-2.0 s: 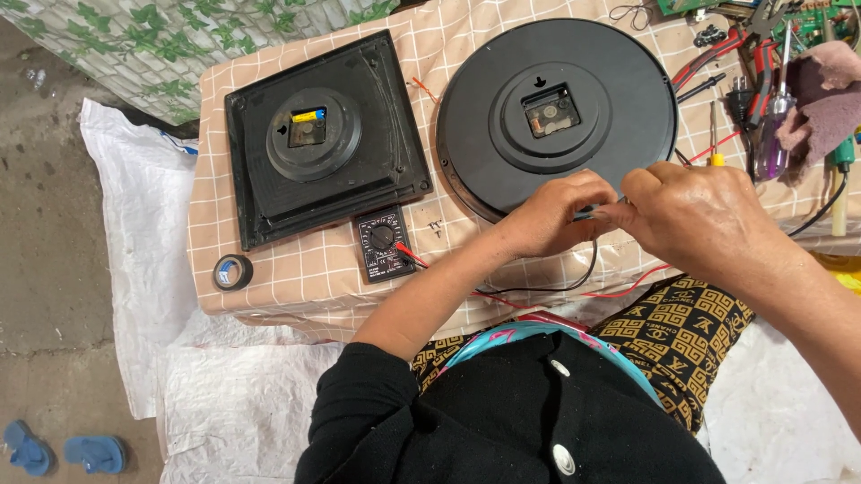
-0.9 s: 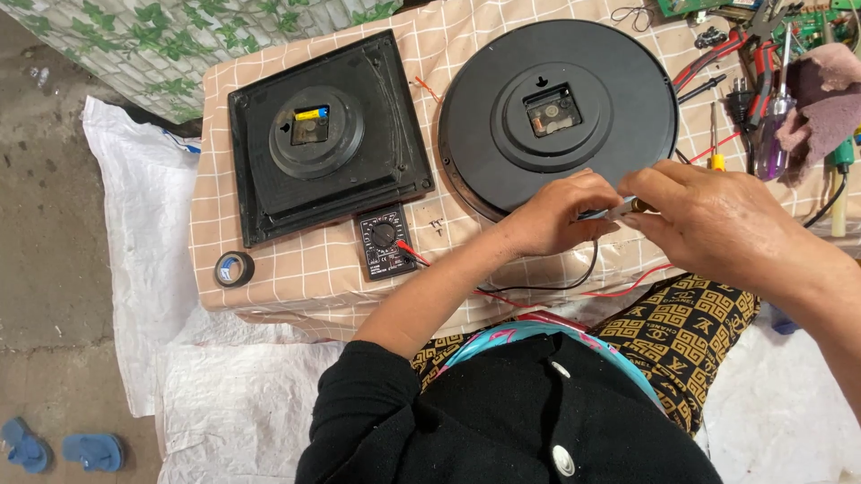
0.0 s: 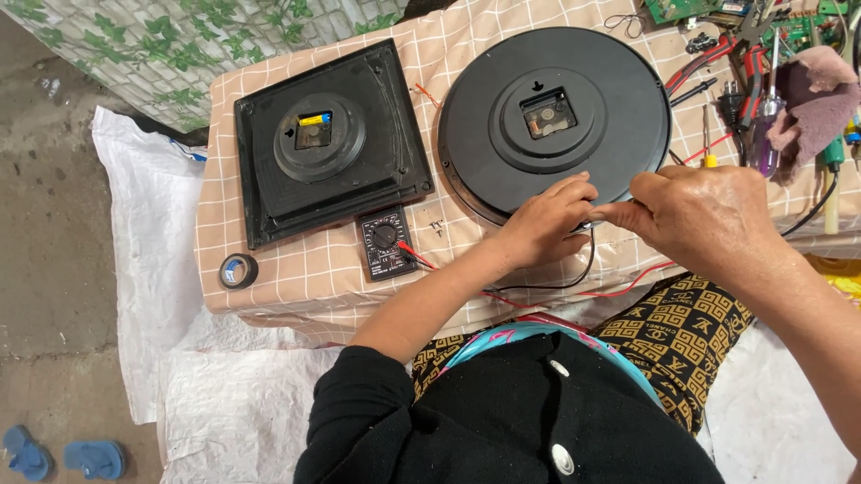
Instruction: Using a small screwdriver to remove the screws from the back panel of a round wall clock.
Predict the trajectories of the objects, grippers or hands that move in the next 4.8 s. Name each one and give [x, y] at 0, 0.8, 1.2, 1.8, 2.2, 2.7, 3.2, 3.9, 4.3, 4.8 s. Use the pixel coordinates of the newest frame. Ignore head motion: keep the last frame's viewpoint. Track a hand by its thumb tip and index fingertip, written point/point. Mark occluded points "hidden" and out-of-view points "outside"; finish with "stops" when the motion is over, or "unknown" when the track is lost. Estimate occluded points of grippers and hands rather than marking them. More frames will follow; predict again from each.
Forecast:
small screwdriver with a pale yellow end cap: [605, 214] [618, 208] [628, 212] [621, 214] [617, 216] [614, 218] [607, 219] [603, 212] [601, 214] [610, 210]
left hand: [582, 237]/[587, 219] [586, 227]/[579, 226] [587, 231]/[579, 225] [587, 227]/[575, 229] [586, 226]/[573, 232] [586, 227]/[574, 233] [587, 229]/[573, 234] [612, 229]/[613, 199] [600, 218]/[621, 205] [621, 220]/[623, 216]
right hand: [600, 212]/[662, 209] [616, 201]/[675, 220] [640, 209]/[675, 215] [628, 213]/[637, 203] [625, 217]/[634, 206] [624, 220]/[631, 211] [639, 215]/[638, 226] [607, 207]/[635, 208] [596, 207]/[642, 197] [652, 200]/[648, 212]

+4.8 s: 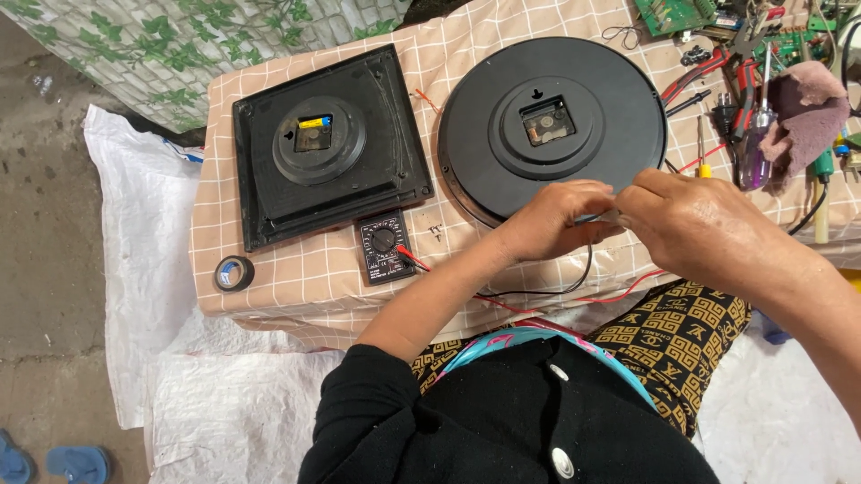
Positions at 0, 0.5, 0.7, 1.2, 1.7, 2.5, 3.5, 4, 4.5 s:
left hand: [620, 227]/[622, 223] [620, 233]/[618, 215] [619, 232]/[622, 220] [619, 230]/[614, 231] [614, 231]/[612, 218] [614, 233]/[614, 208] [616, 230]/[624, 207] [617, 222]/[618, 205] [614, 227]/[617, 202]
right hand: [650, 207]/[647, 219] [611, 213]/[646, 211] [605, 215]/[638, 206] [649, 211]/[649, 224] [622, 204]/[643, 209] [622, 207]/[648, 208] [617, 221]/[638, 211] [714, 204]/[713, 169] [840, 287]/[822, 289]

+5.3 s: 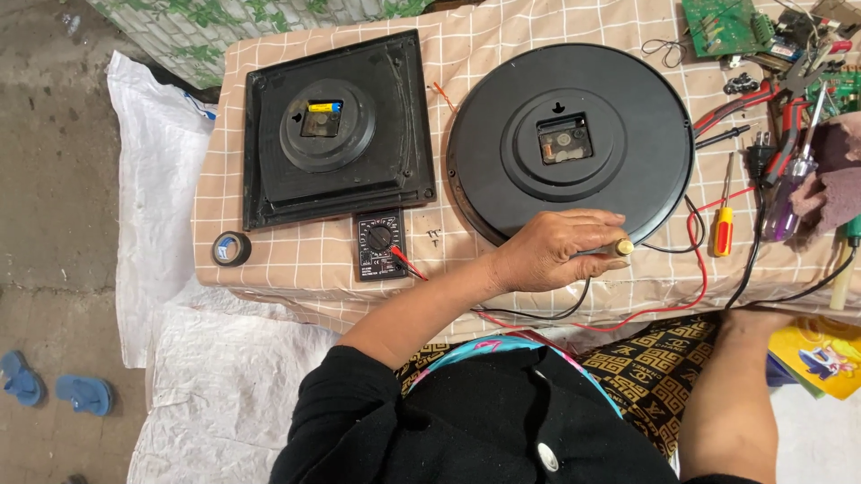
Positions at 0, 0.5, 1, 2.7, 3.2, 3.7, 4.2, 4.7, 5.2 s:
small screwdriver with a pale yellow end cap: [612, 249] [617, 252] [612, 255] [612, 252] [621, 260] [625, 261] [615, 263] [612, 260] [606, 263]
left hand: [616, 266]/[624, 247] [622, 270]/[628, 250] [616, 274]/[625, 249] [619, 272]/[625, 246] [626, 277]/[636, 253] [627, 281]/[637, 253] [621, 277]/[640, 240] [580, 271]/[576, 264] [585, 269]/[583, 260]
right hand: outside/[818, 277] [784, 305]/[790, 284] [853, 379]/[856, 359] outside/[855, 352] unknown

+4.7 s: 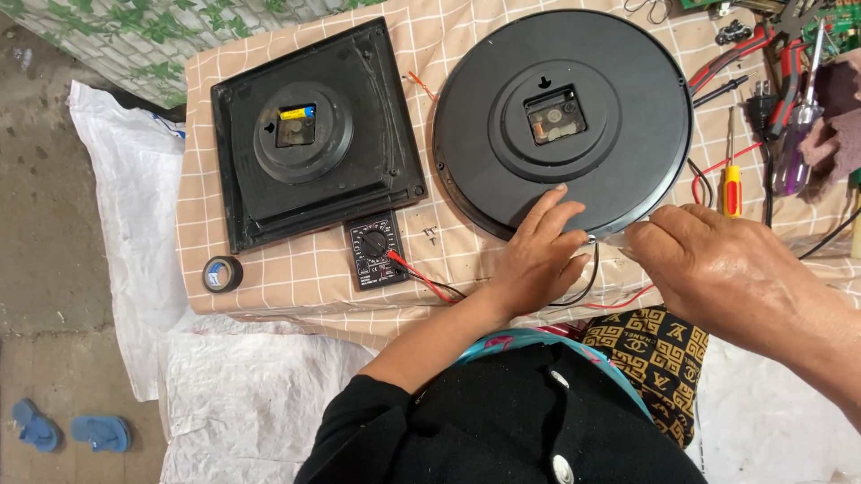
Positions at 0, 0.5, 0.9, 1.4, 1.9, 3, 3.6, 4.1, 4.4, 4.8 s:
small screwdriver with a pale yellow end cap: [615, 238] [609, 242] [604, 243] [601, 241] [596, 243] [605, 236] [605, 236] [605, 240] [605, 238] [597, 241]
left hand: [582, 252]/[577, 245] [588, 249]/[584, 240] [588, 242]/[583, 245] [577, 240]/[587, 240] [604, 249]/[611, 228] [589, 240]/[582, 240] [589, 238]/[581, 243] [585, 241]/[581, 245] [579, 242]/[587, 239] [598, 251]/[599, 227]
right hand: [669, 243]/[650, 246] [658, 244]/[649, 260] [600, 254]/[657, 259] [586, 243]/[660, 252] [583, 239]/[654, 251] [671, 255]/[642, 257] [672, 251]/[650, 255] [591, 252]/[659, 253] [586, 245]/[659, 249] [586, 241]/[653, 246]

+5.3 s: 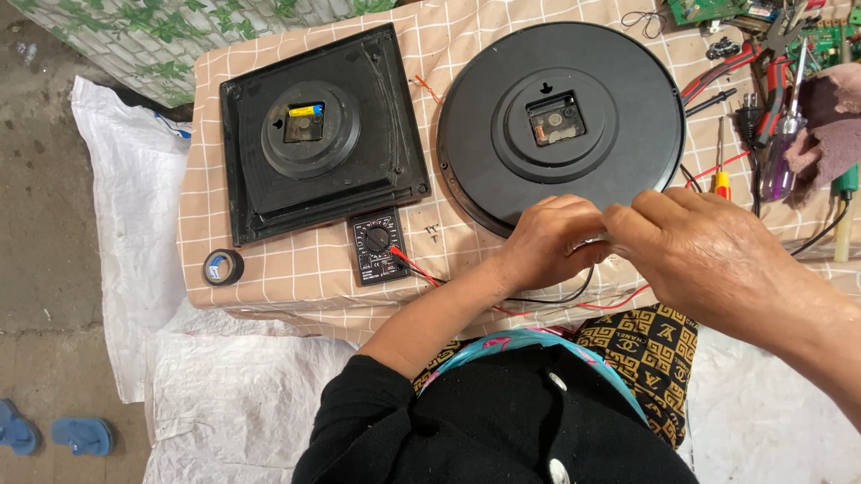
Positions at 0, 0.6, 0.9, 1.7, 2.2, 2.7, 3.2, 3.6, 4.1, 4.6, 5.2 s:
left hand: [612, 244]/[609, 233] [584, 243]/[570, 244] [586, 241]/[576, 244] [588, 244]/[577, 246] [608, 246]/[613, 230] [610, 250]/[621, 210] [616, 243]/[625, 235] [623, 251]/[620, 243] [617, 242]/[616, 240] [620, 247]/[625, 242] [621, 240]/[593, 246]
right hand: [642, 234]/[641, 236] [681, 241]/[655, 249] [673, 235]/[660, 246] [591, 239]/[661, 248] [593, 234]/[653, 238] [668, 240]/[645, 240] [589, 234]/[651, 231] [654, 234]/[648, 240] [599, 219]/[651, 228] [650, 231]/[639, 229] [634, 232]/[644, 226]

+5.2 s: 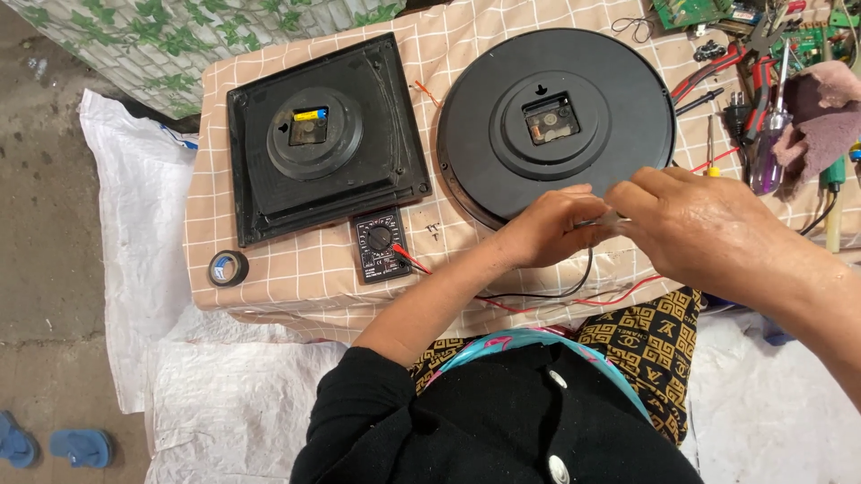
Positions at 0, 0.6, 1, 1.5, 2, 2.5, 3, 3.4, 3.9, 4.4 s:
left hand: [616, 227]/[590, 235] [600, 234]/[606, 239] [618, 233]/[607, 241] [607, 237]/[617, 235] [621, 235]/[622, 232] [605, 228]/[600, 240] [608, 242]/[621, 213] [581, 246]/[587, 229] [585, 242]/[575, 240] [585, 238]/[578, 242]
right hand: [629, 220]/[638, 214] [599, 216]/[646, 218] [658, 222]/[641, 225] [604, 218]/[654, 220] [636, 220]/[646, 224] [619, 224]/[640, 219] [606, 220]/[652, 216] [590, 226]/[657, 221] [593, 228]/[655, 227] [596, 230]/[647, 226]

